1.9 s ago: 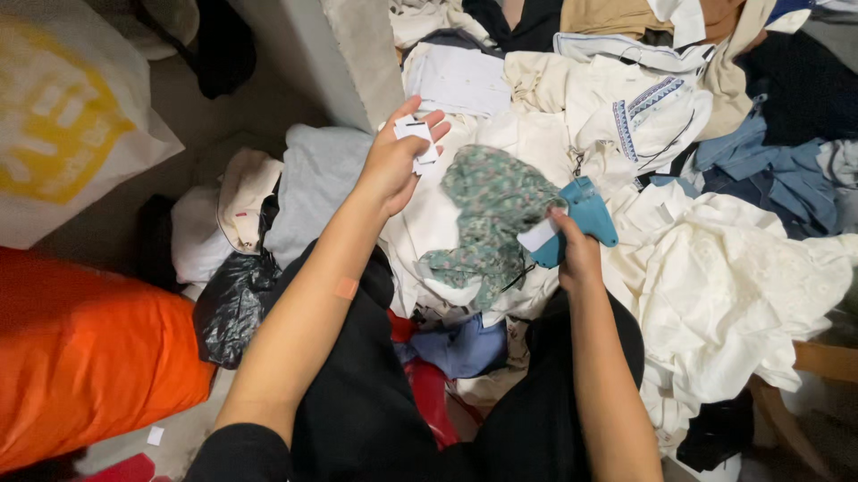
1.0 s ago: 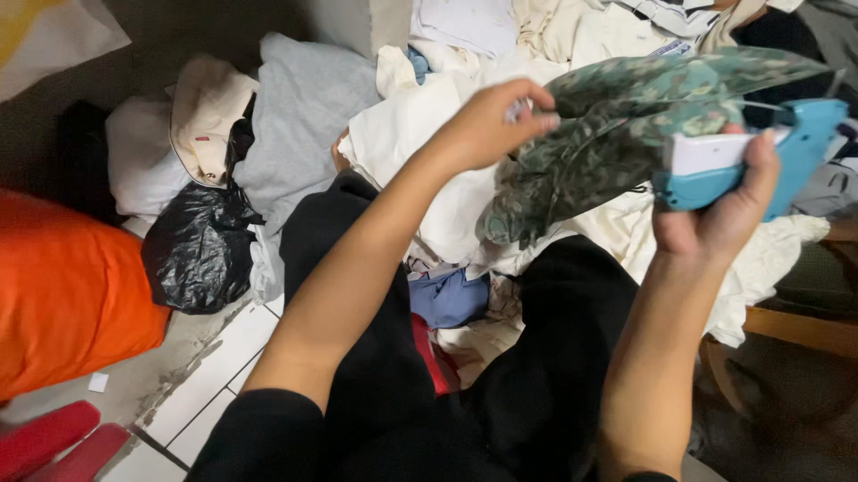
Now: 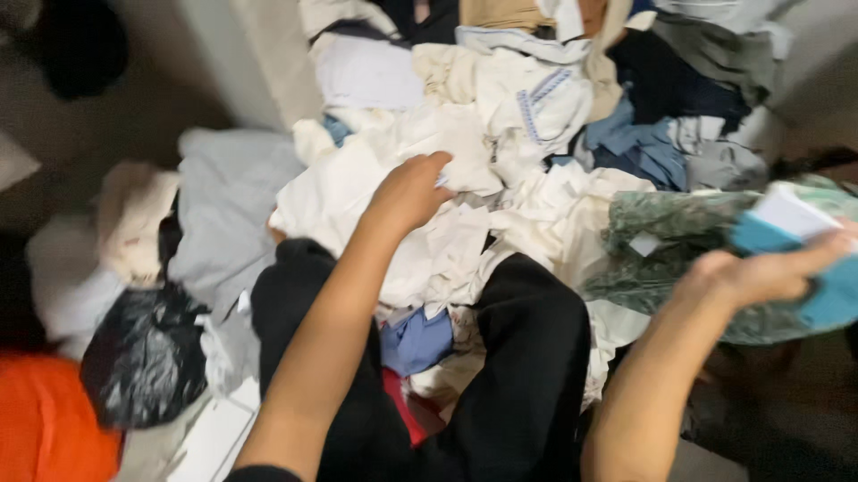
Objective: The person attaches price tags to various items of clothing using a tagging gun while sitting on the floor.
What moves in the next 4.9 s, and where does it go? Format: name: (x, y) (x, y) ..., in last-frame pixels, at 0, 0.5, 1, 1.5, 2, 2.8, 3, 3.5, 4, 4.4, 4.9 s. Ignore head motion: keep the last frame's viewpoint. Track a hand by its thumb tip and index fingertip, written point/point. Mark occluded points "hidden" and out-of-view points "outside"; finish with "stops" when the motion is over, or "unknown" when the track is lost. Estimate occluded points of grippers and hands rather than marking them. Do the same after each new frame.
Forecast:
blue tagging gun: (804, 252) (585, 249) (555, 277) (510, 330) (553, 352) (641, 276) (597, 278) (420, 235) (459, 248) (476, 193) (481, 230)
bunch of white price tags: (441, 178) (459, 190) (457, 210) (457, 226) (550, 273) (519, 228) (471, 161) (303, 98) (338, 157) (349, 210) (270, 192)
green floral garment: (697, 261) (579, 238) stops
white buttoned blouse: (349, 201) (349, 201) (349, 201) (349, 201) (349, 201) (349, 201) (349, 201) (364, 237) (329, 240) (329, 210) (344, 231)
left hand: (447, 193)/(447, 159) (467, 203)/(470, 172) (488, 272)/(489, 249) (454, 237)/(462, 215) (564, 285)/(576, 285) (532, 239)/(547, 228) (497, 165)/(507, 146) (328, 73)/(337, 59) (368, 163)/(367, 156) (364, 221)/(377, 205) (286, 196)/(283, 176)
right hand: (854, 218)/(842, 226) (584, 219)/(575, 237) (541, 253)/(534, 260) (478, 334)/(504, 311) (528, 350)/(541, 325) (617, 253)/(630, 260) (568, 262)/(584, 264) (399, 243)/(425, 232) (430, 245)/(440, 231) (448, 184)/(445, 168) (447, 234)/(456, 222)

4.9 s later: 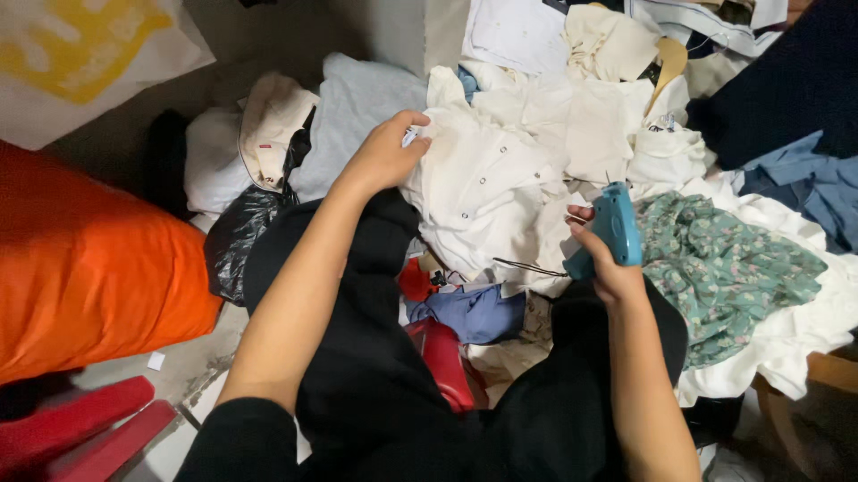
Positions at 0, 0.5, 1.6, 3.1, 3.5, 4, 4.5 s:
blue tagging gun: (610, 230) (591, 177) outside outside (591, 305) (539, 332) (523, 350)
bunch of white price tags: (410, 135) (447, 132) outside outside (394, 236) hidden hidden
white buttoned blouse: (489, 194) (489, 192) (579, 141) (636, 126) (495, 217) (494, 226) (495, 241)
left hand: (425, 143)/(426, 122) (454, 135)/(456, 123) (438, 3)/outside outside (407, 246)/(397, 236) (389, 264)/(384, 257) (383, 264)/(381, 266)
right hand: (571, 224)/(582, 214) (564, 171)/(575, 166) outside outside (565, 304)/(582, 304) (532, 351)/(545, 337) (523, 367)/(535, 360)

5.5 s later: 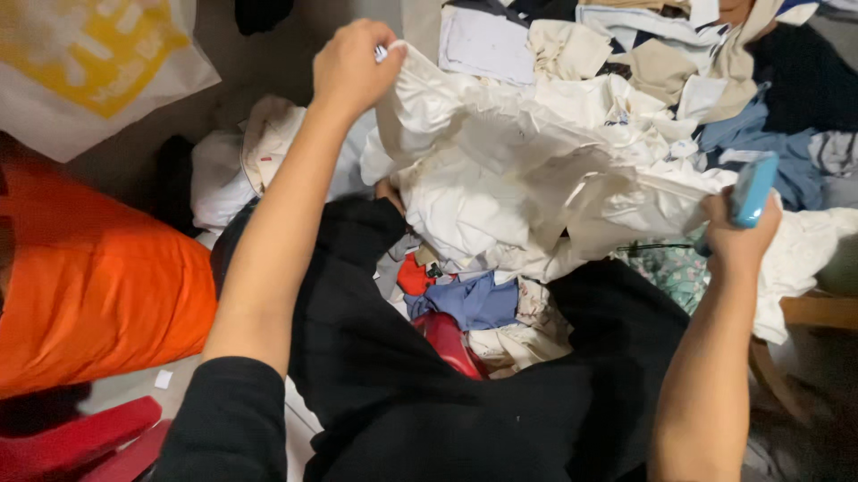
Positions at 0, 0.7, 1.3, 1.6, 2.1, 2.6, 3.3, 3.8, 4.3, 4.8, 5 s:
blue tagging gun: (751, 191) outside (693, 170) (564, 231) (534, 242) (549, 260) (548, 244) (543, 228) (525, 251) (512, 265) (512, 267)
bunch of white price tags: (381, 54) (276, 6) (420, 85) (421, 136) (423, 197) (390, 214) (488, 164) (482, 226) (452, 219) (421, 212) (408, 210)
white buttoned blouse: (536, 141) (546, 161) (499, 196) (487, 194) (486, 197) (480, 205) (496, 195) (489, 194) (498, 193) (484, 199) (481, 201)
left hand: (400, 48)/(393, 53) (334, 31)/(325, 48) (446, 80)/(437, 69) (459, 185)/(443, 167) (440, 191)/(430, 192) (405, 209)/(395, 209) (494, 166)/(496, 163) (485, 238)/(487, 235) (489, 167)/(470, 149) (436, 163)/(433, 171) (423, 174)/(422, 183)
right hand: (709, 200)/(724, 195) (857, 197)/outside (660, 162)/(673, 162) (541, 224)/(550, 224) (512, 230)/(520, 235) (528, 259)/(540, 261) (528, 232)/(534, 235) (526, 216)/(532, 223) (501, 241)/(508, 247) (491, 260)/(502, 264) (491, 265)/(501, 268)

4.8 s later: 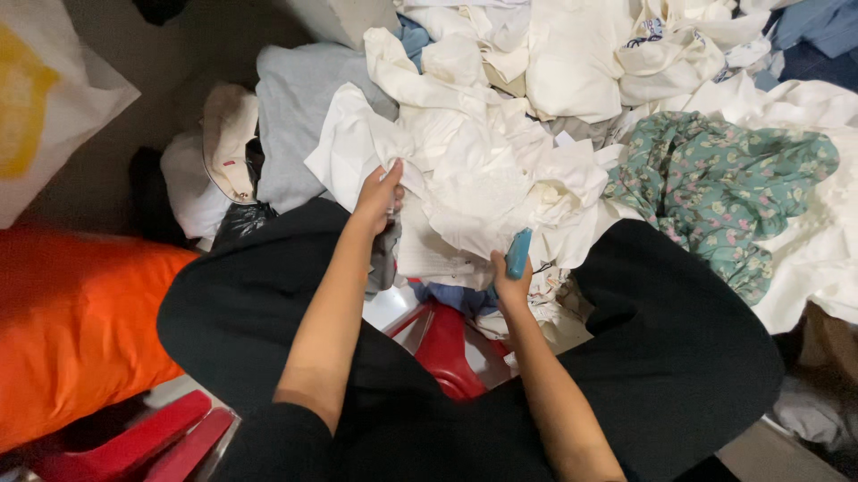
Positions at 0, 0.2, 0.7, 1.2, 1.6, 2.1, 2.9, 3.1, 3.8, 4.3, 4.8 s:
blue tagging gun: (516, 256) (517, 255) (515, 234) (567, 253) (547, 282) (441, 269) (452, 301) (434, 307) (434, 298) (433, 304) (464, 282)
bunch of white price tags: (397, 219) (382, 218) (365, 241) (339, 275) (309, 316) (276, 270) (325, 237) (312, 246) (326, 234) (333, 247) (325, 303)
white buttoned blouse: (472, 187) (469, 189) (445, 219) (433, 264) (392, 293) (373, 264) (383, 270) (374, 275) (379, 258) (385, 266) (387, 295)
single white price tag: hidden hidden hidden hidden hidden hidden (353, 220) (342, 230) (350, 213) (370, 227) (398, 226)
left hand: (402, 161)/(405, 167) (390, 176)/(394, 182) (419, 187)/(425, 202) (403, 225)/(416, 222) (334, 275)/(359, 262) (278, 262)/(243, 183) (345, 214)/(335, 191) (334, 219)/(323, 227) (330, 223)/(315, 193) (367, 230)/(354, 231) (358, 288)/(384, 270)
right hand: (491, 253)/(505, 254) (492, 257)/(505, 257) (483, 228)/(498, 201) (549, 258)/(543, 238) (555, 304)/(525, 272) (413, 272)/(414, 256) (438, 308)/(421, 292) (413, 312)/(402, 297) (402, 308)/(394, 296) (406, 312)/(397, 296) (450, 288)/(428, 271)

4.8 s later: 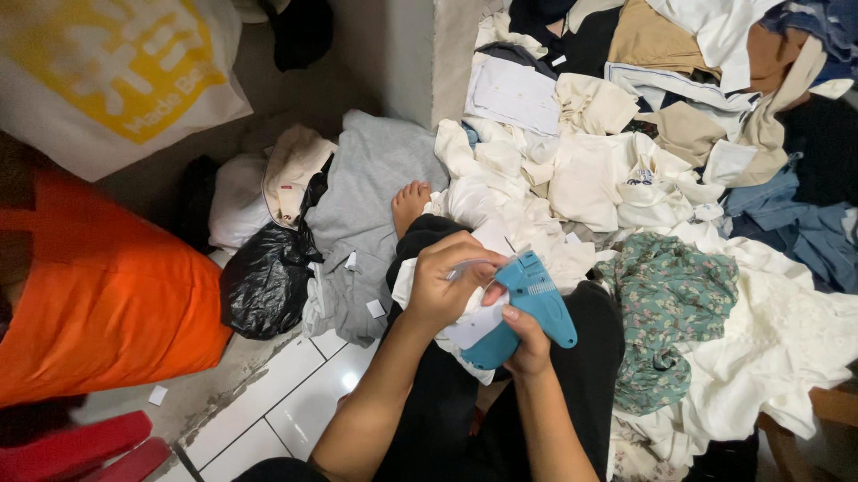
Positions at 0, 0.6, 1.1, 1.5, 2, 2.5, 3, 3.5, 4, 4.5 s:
blue tagging gun: (520, 308) (548, 316) (605, 335) (614, 358) (527, 361) (551, 381) (523, 374) (532, 361) (581, 325) (609, 241)
bunch of white price tags: (453, 273) (390, 259) (463, 306) (390, 297) (450, 302) (456, 292) (457, 302) (474, 313) (528, 252) (572, 203)
white buttoned blouse: (449, 308) (468, 290) (505, 303) (478, 295) (497, 283) (505, 288) (501, 278) (502, 266) (503, 252) (514, 267)
single white price tag: (497, 241) (570, 262) (601, 274) (610, 304) hidden hidden hidden hidden hidden hidden
left hand: (491, 262)/(503, 258) (395, 229)/(402, 215) (497, 331)/(499, 289) (416, 274)/(412, 264) (482, 295)/(498, 280) (486, 292)/(489, 296) (492, 295)/(490, 306) (509, 310)/(513, 306) (574, 280)/(582, 269) (591, 203)/(601, 197)
right hand: (508, 310)/(488, 295) (550, 314)/(527, 306) (587, 347)/(562, 324) (585, 369)/(572, 351) (506, 370)/(500, 357) (528, 397)/(511, 379) (505, 384)/(487, 374) (540, 377)/(516, 376) (615, 328)/(562, 328) (630, 236)/(587, 248)

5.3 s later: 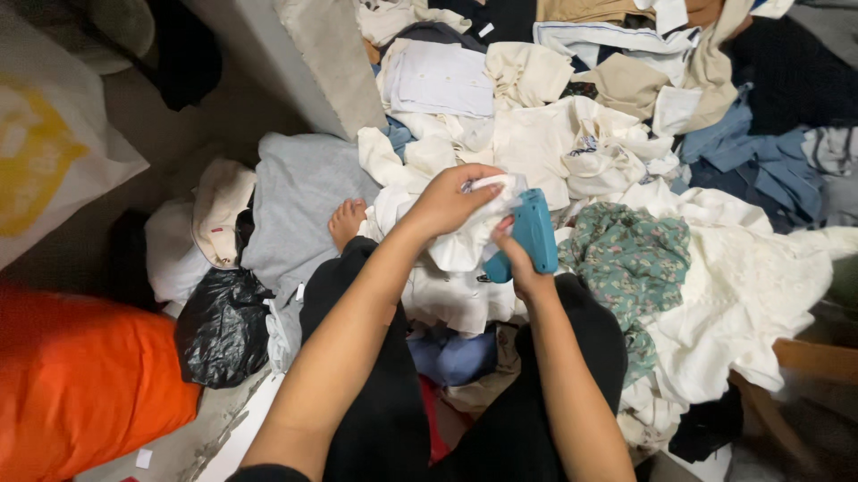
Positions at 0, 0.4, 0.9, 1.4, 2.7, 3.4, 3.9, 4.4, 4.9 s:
blue tagging gun: (528, 236) (829, 360) (652, 292) (465, 275) (522, 269) (568, 254) (723, 289) (677, 287) (750, 306)
bunch of white price tags: (469, 187) (471, 212) (419, 169) (360, 153) (432, 201) (398, 211) (487, 257) (458, 212) (486, 234)
white buttoned blouse: (459, 254) (698, 246) (683, 318) stops
plain white garment: hidden (472, 290) (472, 290) (447, 254) (441, 255) (435, 270) (486, 322) (441, 352) (488, 325)
left hand: (501, 187)/(507, 170) (496, 159)/(496, 149) (411, 144)/(396, 120) (355, 126)/(340, 100) (427, 130)/(442, 150) (436, 236)/(440, 180) (487, 271)/(500, 272) (471, 227)/(495, 198) (499, 248)/(509, 256)
right hand: (494, 228)/(502, 220) (808, 291)/(817, 300) (617, 271)/(638, 265) (445, 274)/(457, 274) (518, 255)/(514, 248) (566, 246)/(551, 236) (751, 302)/(729, 286) (710, 299)/(686, 291) (829, 298)/(808, 274)

